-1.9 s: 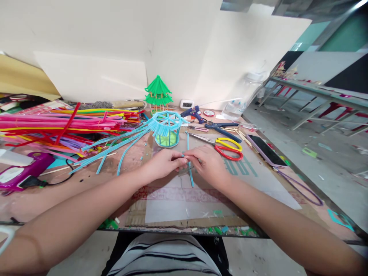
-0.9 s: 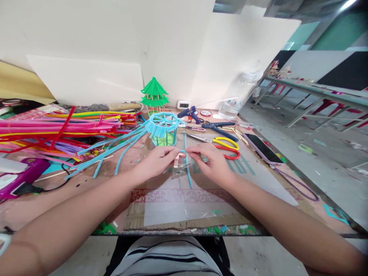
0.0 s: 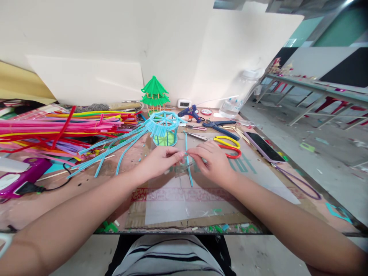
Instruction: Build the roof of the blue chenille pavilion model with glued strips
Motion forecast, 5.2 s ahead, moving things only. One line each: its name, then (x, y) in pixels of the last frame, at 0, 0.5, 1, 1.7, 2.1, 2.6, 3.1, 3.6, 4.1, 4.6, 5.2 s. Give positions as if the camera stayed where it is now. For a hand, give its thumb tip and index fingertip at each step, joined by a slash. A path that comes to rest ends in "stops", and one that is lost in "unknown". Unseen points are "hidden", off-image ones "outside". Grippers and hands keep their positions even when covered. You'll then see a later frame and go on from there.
left hand: (186, 154)/(184, 164) (183, 151)/(183, 162) (182, 155)/(184, 162) (183, 157)/(183, 164) (182, 156)/(182, 164) (182, 154)/(183, 163) (185, 164)/(186, 164) (185, 154)/(183, 166) (186, 158)/(186, 162) (186, 152)/(180, 167) (188, 160)/(188, 161)

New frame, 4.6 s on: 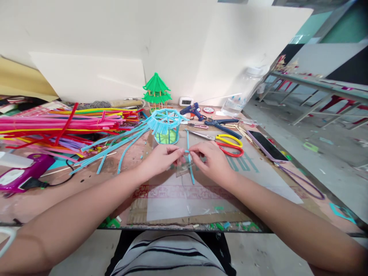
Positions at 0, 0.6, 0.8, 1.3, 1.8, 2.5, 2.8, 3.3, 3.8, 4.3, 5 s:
short blue chenille piece: (186, 151) (187, 152) (186, 150) (180, 135) (180, 136) (180, 135) (181, 136) (180, 135) (179, 135) (178, 135) (181, 136)
left hand: (188, 150)/(182, 165) (190, 158)/(190, 158) (189, 157)/(189, 157) (184, 141)/(184, 143) (182, 139)/(184, 140) (183, 139)/(184, 139) (184, 139)/(183, 139) (183, 140)/(183, 140) (182, 139)/(183, 139) (183, 137)/(182, 140) (181, 134)/(178, 142)
right hand: (192, 154)/(189, 154) (193, 151)/(190, 151) (192, 152)/(188, 153) (185, 136)/(182, 137) (185, 136)/(182, 137) (185, 136)/(181, 135) (186, 136)/(180, 134) (184, 136)/(179, 135) (184, 136)/(178, 136) (184, 137)/(178, 136) (187, 134)/(182, 132)

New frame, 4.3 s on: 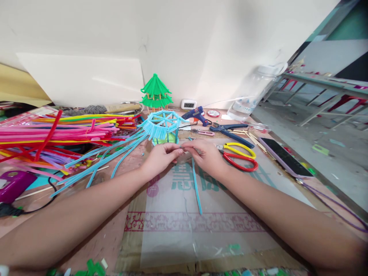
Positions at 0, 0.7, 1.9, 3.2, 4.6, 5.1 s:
long blue chenille strip: (195, 178) (195, 178) (195, 178) (175, 167) (200, 131) (189, 145)
left hand: (187, 151)/(185, 152) (184, 147)/(180, 156) (192, 171)/(192, 174) (200, 150)/(202, 150) (178, 143)/(181, 142) (194, 154)/(195, 157)
right hand: (187, 148)/(180, 147) (191, 145)/(185, 143) (232, 132)/(230, 134) (201, 148)/(192, 152) (220, 146)/(219, 141) (195, 159)/(191, 158)

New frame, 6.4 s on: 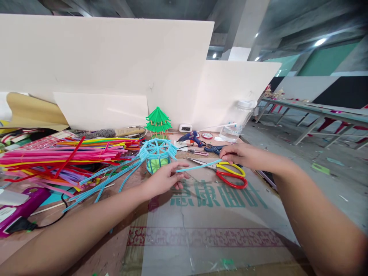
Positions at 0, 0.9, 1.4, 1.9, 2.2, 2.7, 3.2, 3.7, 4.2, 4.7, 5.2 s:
long blue chenille strip: (198, 166) (196, 168) (200, 171) (200, 174) (203, 174) (203, 172) (203, 173) (206, 173) (205, 171) (203, 169) (204, 173)
left hand: (186, 175)/(189, 165) (186, 178)/(188, 172) (186, 176)/(191, 173) (183, 173)/(187, 166) (182, 172)/(182, 163) (183, 169)/(186, 168) (182, 169)/(184, 169) (182, 172)/(182, 164) (183, 171)/(182, 172) (183, 170)/(178, 172) (182, 169)/(179, 172)
right hand: (222, 158)/(227, 164) (220, 158)/(224, 164) (217, 161)/(217, 165) (185, 175)/(186, 176) (187, 169)/(184, 169) (188, 168)/(187, 168) (188, 171)/(184, 170) (185, 171)/(183, 172) (188, 167)/(183, 164) (191, 166)/(186, 163) (189, 169)/(184, 167)

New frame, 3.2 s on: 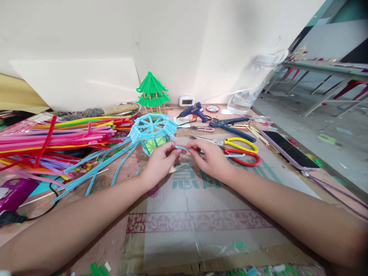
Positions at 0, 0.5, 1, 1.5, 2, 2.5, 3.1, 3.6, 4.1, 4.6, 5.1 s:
long blue chenille strip: (210, 153) (213, 152) (213, 150) (210, 148) (212, 152) (218, 157) stops
left hand: (184, 149)/(187, 149) (184, 152)/(184, 143) (186, 151)/(184, 152) (185, 150)/(180, 152) (184, 149)/(181, 152) (186, 152)/(186, 156) stops
right hand: (191, 151)/(187, 150) (188, 151)/(186, 152) (192, 146)/(185, 143) (196, 145)/(188, 141) (193, 148)/(187, 146) (189, 151)/(184, 151) stops

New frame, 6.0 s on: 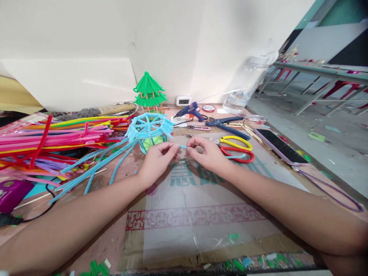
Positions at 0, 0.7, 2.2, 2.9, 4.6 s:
long blue chenille strip: (213, 155) (211, 156) (214, 154) (218, 155) (225, 119)
left hand: (182, 146)/(182, 153) (181, 146)/(182, 152) (183, 152)/(185, 145) (186, 157)/(188, 152) (175, 117)/(168, 125)
right hand: (189, 150)/(189, 151) (188, 151)/(188, 151) (191, 147)/(191, 147) (189, 151)/(189, 152) (234, 149)/(222, 134)

